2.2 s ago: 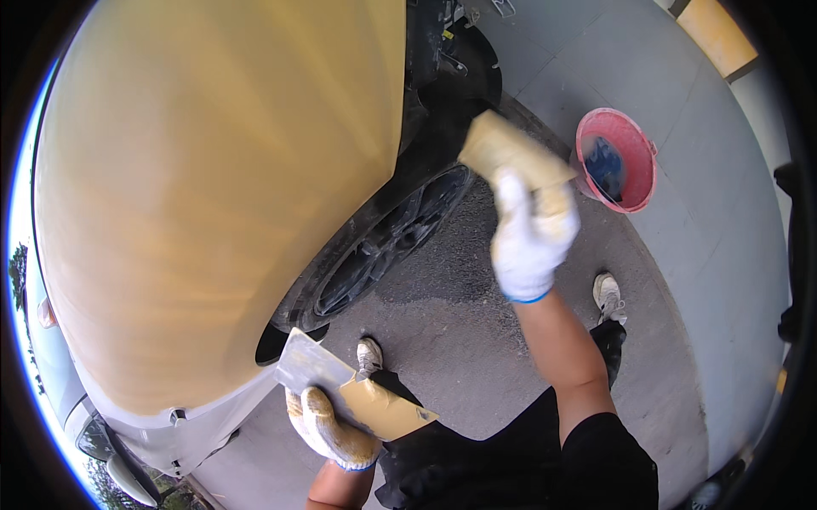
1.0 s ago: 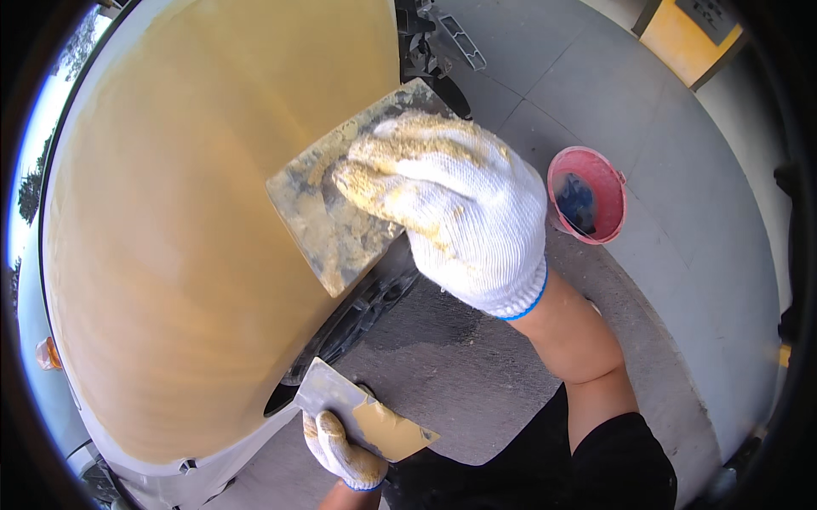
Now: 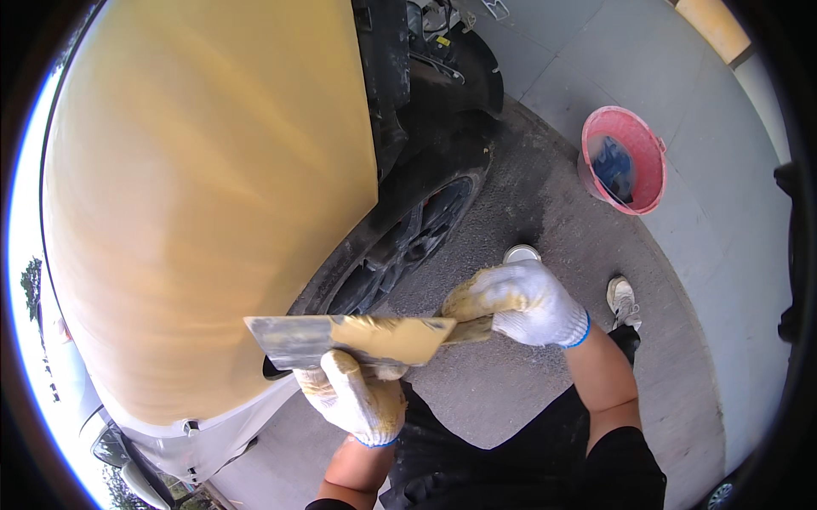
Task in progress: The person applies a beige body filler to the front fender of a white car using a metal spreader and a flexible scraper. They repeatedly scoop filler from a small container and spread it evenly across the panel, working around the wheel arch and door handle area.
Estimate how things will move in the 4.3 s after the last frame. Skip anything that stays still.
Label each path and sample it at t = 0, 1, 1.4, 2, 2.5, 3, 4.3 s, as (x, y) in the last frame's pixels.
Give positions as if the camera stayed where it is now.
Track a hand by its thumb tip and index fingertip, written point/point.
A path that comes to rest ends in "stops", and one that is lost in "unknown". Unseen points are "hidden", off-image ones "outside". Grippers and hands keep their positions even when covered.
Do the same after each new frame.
filler-crusted flexible scraper: (462, 331) (399, 219) (493, 338) (579, 6) outside (508, 95) (533, 93)
metal spreader with beige filler: (349, 340) (340, 357) (372, 337) (408, 412) (446, 425) (433, 430) (437, 376)
left hand: (336, 358)/(322, 327) (314, 373)/(309, 335) (369, 345)/(351, 323) (383, 424)/(372, 378) (428, 433)/(423, 402) (404, 441)/(393, 399) (412, 360)/(431, 352)
right hand: (475, 308)/(458, 299) (396, 247)/(377, 228) (500, 332)/(485, 318) (591, 5)/(569, 4) unknown

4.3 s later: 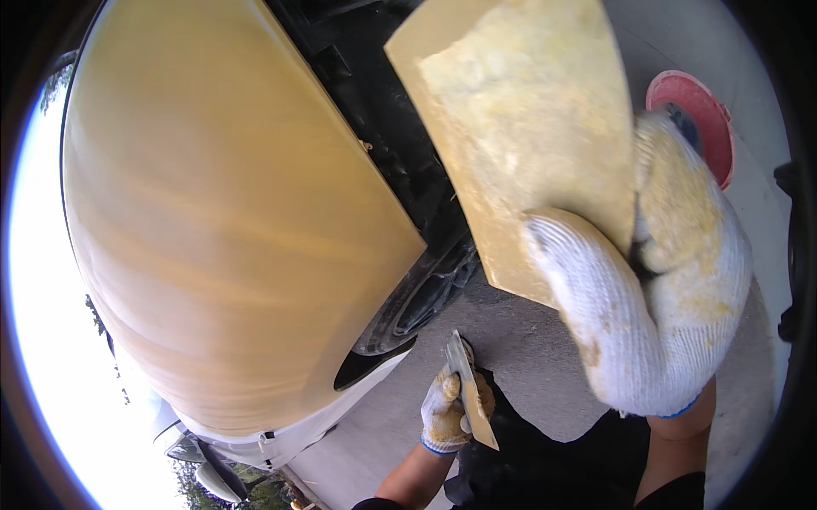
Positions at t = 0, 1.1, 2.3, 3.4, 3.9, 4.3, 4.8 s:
filler-crusted flexible scraper: (526, 140) (579, 368) hidden hidden outside outside outside
metal spreader with beige filler: (471, 390) (534, 339) (474, 417) outside outside (243, 501) (246, 468)
left hand: (447, 377)/(469, 366) (522, 320)/(533, 338) (428, 422)/(447, 376) outside/(262, 486) outside (224, 505)/(215, 470) (245, 472)/(233, 451)
right hand: (608, 268)/(615, 170) (577, 377)/(568, 364) unknown

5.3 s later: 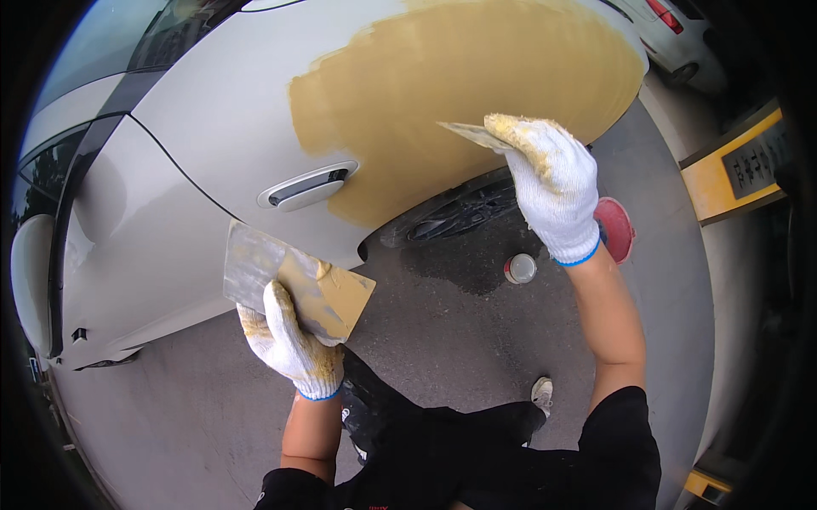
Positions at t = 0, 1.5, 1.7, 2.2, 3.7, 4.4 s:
filler-crusted flexible scraper: (483, 138) (415, 180) (426, 200) (496, 180) (424, 205) (472, 254)
metal spreader with beige filler: (296, 280) (329, 321) (342, 314) (340, 319) (344, 317) (387, 252)
left hand: (263, 290)/(260, 270) (312, 320)/(308, 304) (318, 316)/(312, 302) (325, 317)/(316, 298) (324, 314)/(318, 298) (371, 262)/(367, 241)
right hand: (512, 148)/(492, 129) (420, 206)/(403, 189) (419, 222)/(411, 208) (504, 193)/(498, 178) (424, 236)/(411, 219) (489, 279)/(466, 266)

